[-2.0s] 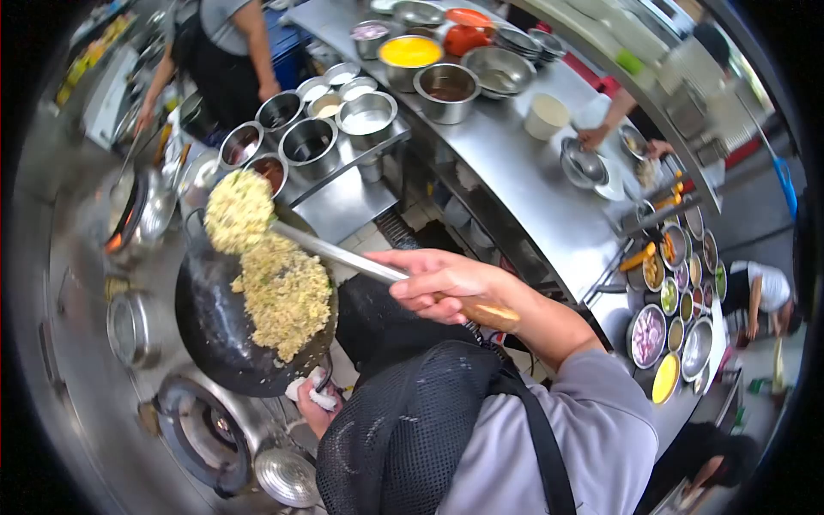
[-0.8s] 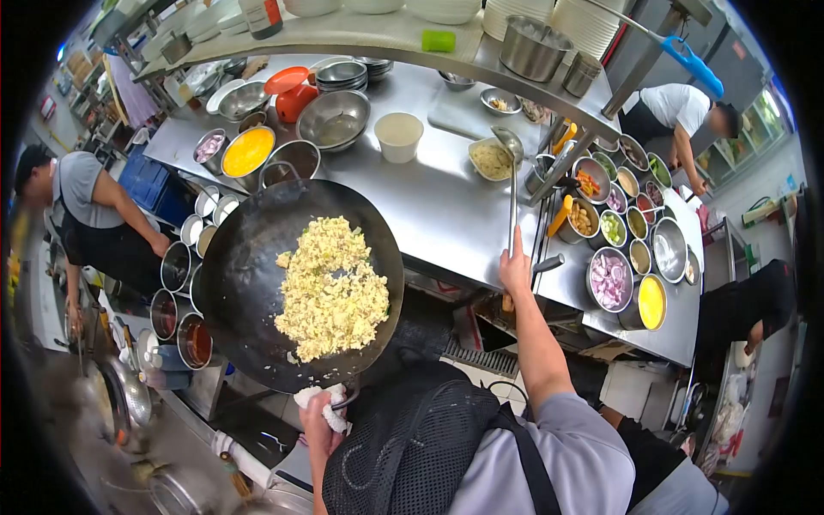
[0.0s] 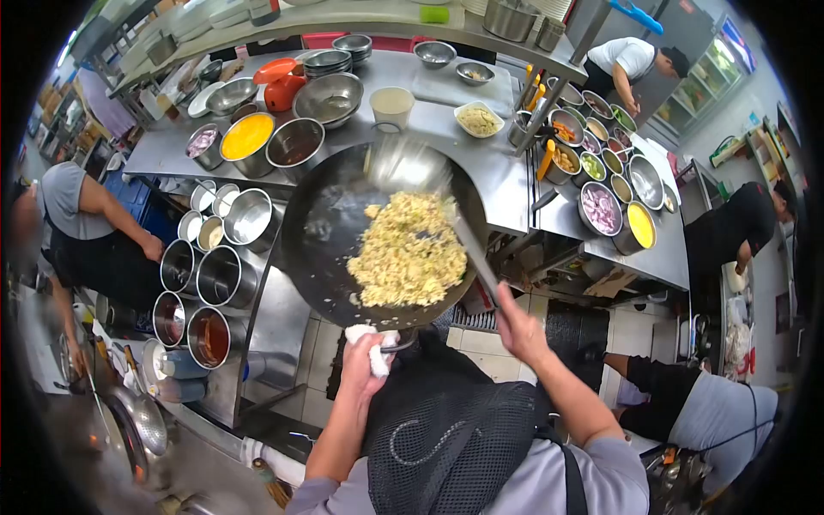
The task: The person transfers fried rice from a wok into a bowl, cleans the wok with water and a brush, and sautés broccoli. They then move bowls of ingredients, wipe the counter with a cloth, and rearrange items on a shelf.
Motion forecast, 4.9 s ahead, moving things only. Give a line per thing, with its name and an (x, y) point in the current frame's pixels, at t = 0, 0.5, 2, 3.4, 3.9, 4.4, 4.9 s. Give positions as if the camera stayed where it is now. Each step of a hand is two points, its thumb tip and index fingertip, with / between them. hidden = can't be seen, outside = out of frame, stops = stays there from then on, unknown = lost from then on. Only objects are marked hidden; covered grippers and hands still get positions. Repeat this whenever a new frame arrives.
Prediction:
black wok: (384, 236) (431, 255) (429, 240) (363, 164) (334, 192) (337, 197) (336, 212)
steel ladle with wooden handle: (461, 232) (543, 228) (499, 300) (469, 122) (455, 108) (511, 140) (494, 182)
white cloth: (372, 346) (396, 367) (408, 347) (387, 266) (382, 306) (371, 324) (334, 349)
white paper takeout bowl: (391, 108) (391, 108) (391, 108) (391, 108) (391, 108) (452, 139) (454, 145)
left hand: (378, 331)/(381, 328) (401, 353)/(407, 350) (418, 334)/(418, 332) (386, 249)/(388, 245) (381, 289)/(380, 285) (368, 305)/(366, 300) (339, 333)/(342, 327)
right hand: (499, 314)/(504, 280) (545, 333)/(561, 302) (533, 334)/(517, 320) (515, 131)/(493, 132) (469, 117)/(459, 114) (531, 147)/(519, 137) (523, 227)/(517, 198)

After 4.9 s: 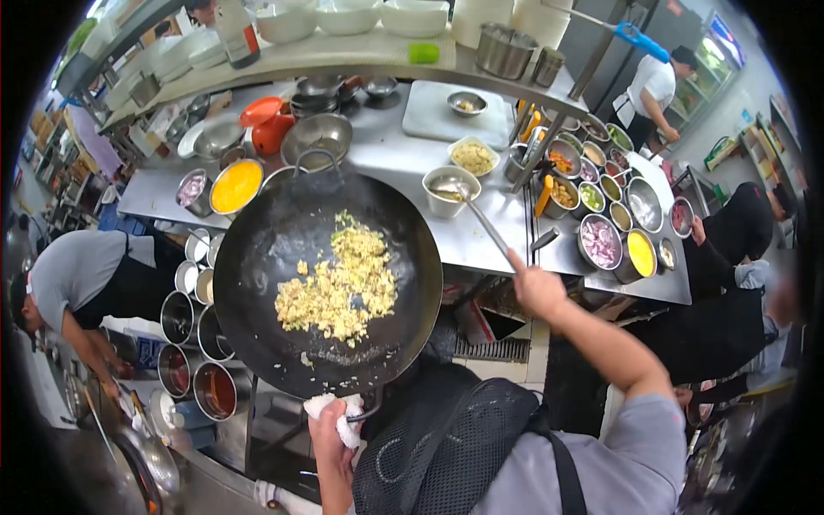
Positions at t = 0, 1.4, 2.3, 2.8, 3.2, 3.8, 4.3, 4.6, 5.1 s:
black wok: (327, 281) (372, 326) (378, 325) (377, 348) (361, 316) (319, 316) (339, 324) (347, 325) (346, 318)
steel ladle with wooden handle: (489, 232) (505, 295) (469, 318) (421, 396) (467, 353) (474, 241) (490, 227) (479, 230) (485, 239)
white cloth: (336, 416) (353, 443) (380, 420) (374, 448) (366, 418) (336, 425) (345, 431) (348, 434) (349, 424)
left hand: (339, 402)/(342, 394) (358, 429)/(365, 424) (379, 406)/(384, 402) (381, 436)/(379, 430) (371, 404)/(371, 402) (337, 411)/(340, 408) (344, 415)/(350, 413) (349, 418)/(354, 416) (350, 409)/(353, 405)
right hand: (520, 277)/(513, 248) (499, 397)/(523, 373) (482, 381)/(494, 347) (458, 428)/(447, 405) (505, 397)/(494, 371) (486, 294)/(485, 258) (493, 270)/(491, 255) (494, 238)/(490, 254) (496, 286)/(497, 261)

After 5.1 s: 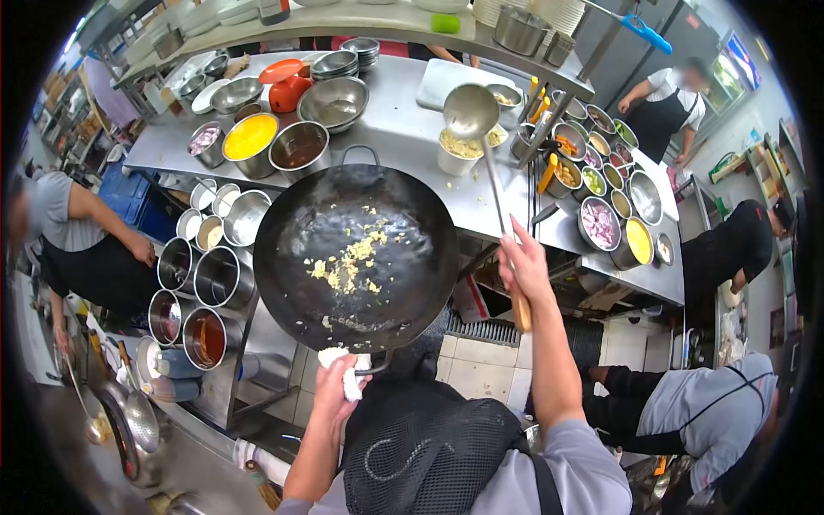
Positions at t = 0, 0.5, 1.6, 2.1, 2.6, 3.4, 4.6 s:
black wok: (355, 257) (369, 242) (383, 250) (358, 279) (324, 246) (280, 403) outside
steel ladle with wooden handle: (496, 191) (480, 265) (436, 278) (471, 261) (493, 188) (328, 330) outside
white cloth: (346, 370) (353, 340) (384, 382) (355, 382) (328, 358) (377, 451) (419, 507)
left hand: (350, 353)/(353, 350) (356, 322)/(359, 322) (389, 366)/(376, 350) (362, 367)/(363, 364) (333, 340)/(335, 341) (364, 443)/(363, 437) outside/(423, 513)
right hand: (504, 235)/(506, 214) (489, 350)/(504, 320) (455, 333)/(458, 303) (497, 302)/(492, 278) (496, 239)/(505, 216) (400, 310)/(376, 306) outside

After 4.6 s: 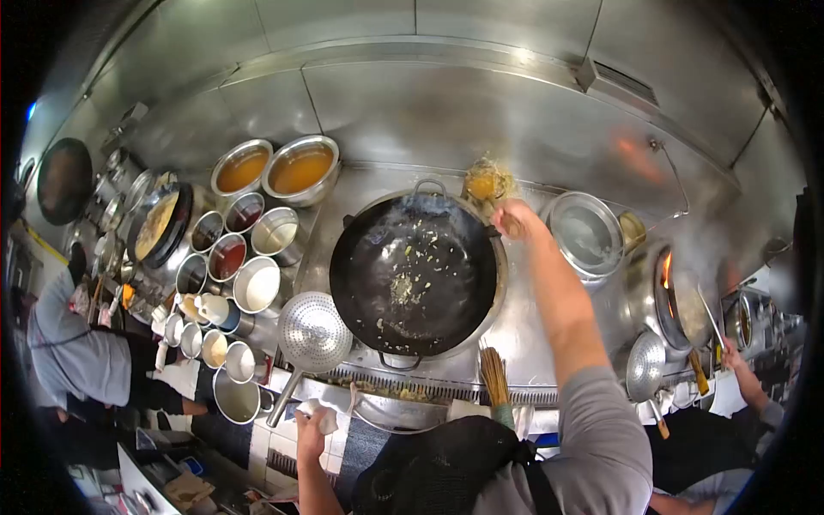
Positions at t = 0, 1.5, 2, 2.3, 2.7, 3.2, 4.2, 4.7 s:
steel ladle with wooden handle: (497, 206) (561, 310) (605, 263) (593, 267) (593, 292) (486, 310) (603, 279) (596, 291)
white cloth: (317, 416) (334, 400) stops
perforated steel skimmer: (313, 332) (313, 332) (314, 332) (314, 329) (294, 338) (426, 262) (297, 330) (310, 332)
left hand: (322, 406)/(314, 401) (462, 248)/(455, 242) (297, 378)/(288, 369) (305, 404)/(300, 403) (292, 439)/(290, 430) (400, 326)/(394, 328) (308, 412)/(300, 401) (289, 372)/(281, 361)
right hand: (493, 206)/(492, 210) (583, 344)/(578, 332) (605, 300)/(613, 278) (599, 279)/(601, 284) (626, 317)/(623, 322) (489, 344)/(494, 313) (595, 310)/(606, 288) (607, 302)/(608, 306)

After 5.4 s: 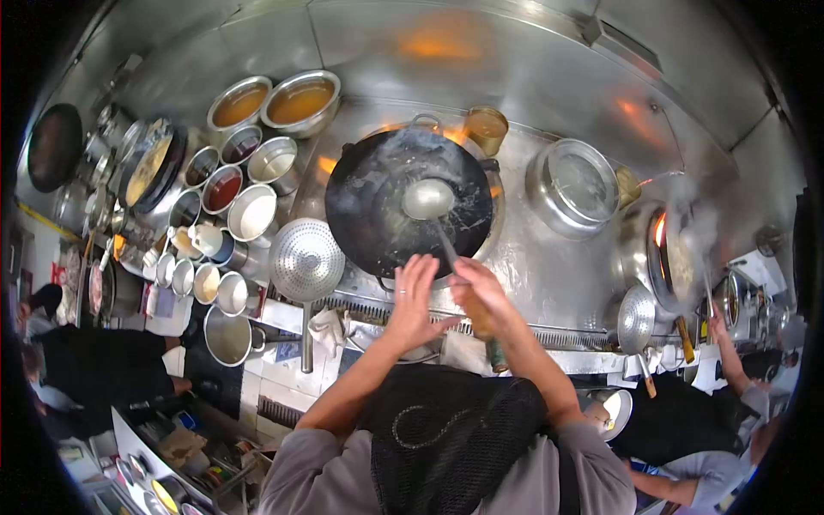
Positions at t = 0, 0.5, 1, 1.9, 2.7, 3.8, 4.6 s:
steel ladle with wooden handle: (448, 251) (323, 264) (328, 300) (310, 250) (334, 253) (346, 242) (350, 257)
bamboo wok brush: (493, 348) (456, 282) (415, 213) (415, 219) (414, 206) (425, 208) (410, 187)
left hand: (454, 301)/(443, 265) (303, 262)/(295, 255) (314, 289)/(310, 289) (302, 260)/(294, 261) (310, 294)/(304, 283) (310, 297)/(314, 281) (323, 306)/(318, 292)
right hand: (460, 260)/(453, 258) (498, 311)/(506, 282) (447, 218)/(432, 193) (432, 210)/(425, 189) (435, 223)/(436, 198) (448, 227)/(448, 203) (434, 203)/(438, 177)

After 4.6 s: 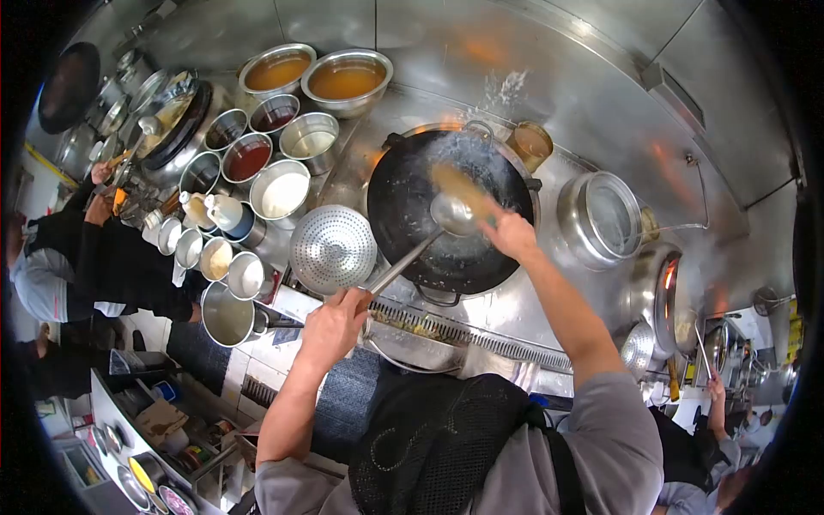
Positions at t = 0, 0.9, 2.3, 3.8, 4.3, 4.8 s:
steel ladle with wooden handle: (404, 263) (431, 259) (430, 255) (427, 258) (422, 251) (431, 228)
bamboo wok brush: (469, 197) (483, 196) (485, 189) (466, 219) (533, 172) (581, 162)
left hand: (366, 312)/(364, 296) (397, 320)/(397, 311) (396, 322)/(392, 304) (386, 308)/(413, 311) (393, 321)/(379, 306) (363, 305)/(359, 286)
right hand: (485, 216)/(492, 191) (493, 225)/(503, 198) (511, 209)/(518, 184) (483, 252)/(487, 221) (547, 204)/(558, 172) (622, 207)/(615, 163)

